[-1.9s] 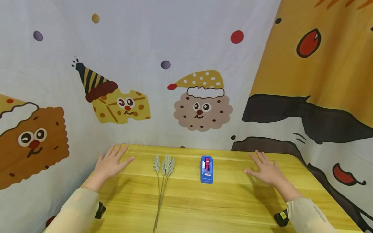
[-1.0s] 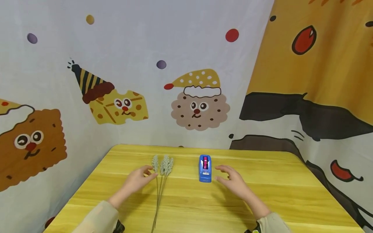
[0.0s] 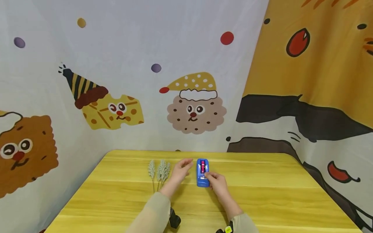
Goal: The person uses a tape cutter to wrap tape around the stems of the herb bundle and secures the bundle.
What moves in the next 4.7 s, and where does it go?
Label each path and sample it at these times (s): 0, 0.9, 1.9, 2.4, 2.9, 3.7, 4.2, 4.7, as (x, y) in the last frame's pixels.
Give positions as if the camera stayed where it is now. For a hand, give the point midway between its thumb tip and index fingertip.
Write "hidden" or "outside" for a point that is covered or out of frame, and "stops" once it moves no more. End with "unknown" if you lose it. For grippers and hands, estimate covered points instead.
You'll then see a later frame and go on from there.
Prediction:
left hand: (193, 162) (200, 167) stops

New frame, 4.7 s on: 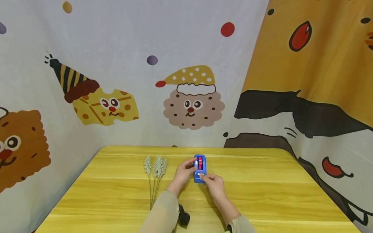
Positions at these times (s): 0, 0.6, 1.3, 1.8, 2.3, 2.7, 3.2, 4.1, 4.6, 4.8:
clear tape strip: (200, 173) (200, 175) (201, 177) (201, 179) (201, 180) (201, 182) (201, 183) (201, 186) stops
right hand: (202, 178) (202, 179) (203, 183) (203, 186) (203, 188) (202, 192) (203, 195) (203, 200) (203, 202) (202, 204)

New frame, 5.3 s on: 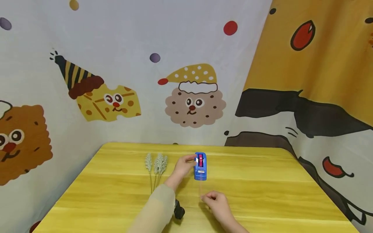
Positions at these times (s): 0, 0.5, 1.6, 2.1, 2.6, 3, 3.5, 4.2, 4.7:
pale green herb bundle: (156, 177) (156, 177) (155, 179) (154, 177) (158, 174) (162, 164) (161, 164) (147, 179) (159, 210)
left hand: (197, 159) (162, 156) (157, 176) (157, 182) (160, 176) (165, 166) (161, 170) (142, 186) (141, 213)
right hand: (202, 200) (202, 200) (202, 200) (203, 200) (203, 200) (202, 200) (203, 200) (203, 199) (203, 190)

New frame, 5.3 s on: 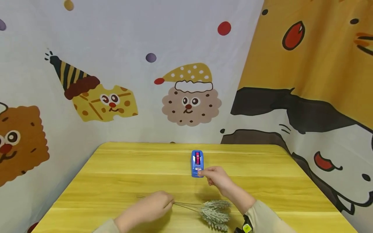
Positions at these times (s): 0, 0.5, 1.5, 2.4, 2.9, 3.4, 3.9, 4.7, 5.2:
pale green herb bundle: (189, 206) (208, 187) (214, 186) (214, 188) (214, 186) (214, 184) (214, 185) (213, 186) (214, 188)
clear tape strip: (199, 172) (199, 172) (199, 179) stops
left hand: (173, 208) (191, 193) (198, 190) (198, 191) (196, 189) (198, 190) (199, 191) stops
right hand: (200, 176) (199, 177) (200, 187) (199, 192) (199, 190) (202, 193) (201, 188) (200, 191) (203, 197)

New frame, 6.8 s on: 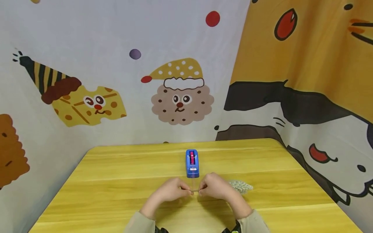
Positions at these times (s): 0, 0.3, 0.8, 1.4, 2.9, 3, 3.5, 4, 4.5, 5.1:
left hand: (193, 195) (193, 194) (193, 194) (191, 193) (191, 190) stops
right hand: (200, 195) (199, 193) (198, 193) (199, 192) (200, 191) (199, 191) (199, 190) (199, 188) stops

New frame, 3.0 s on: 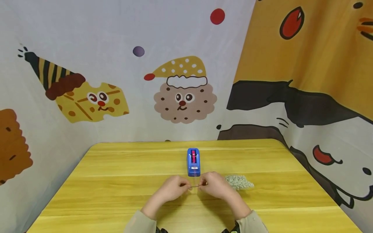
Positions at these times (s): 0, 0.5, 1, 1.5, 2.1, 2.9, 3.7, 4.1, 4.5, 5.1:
left hand: (192, 189) (190, 187) (191, 187) (191, 188) (192, 186) (192, 182) (190, 184) (191, 182) stops
right hand: (200, 190) (200, 189) (200, 187) (202, 186) (201, 184) (200, 184) (201, 184) (200, 182) stops

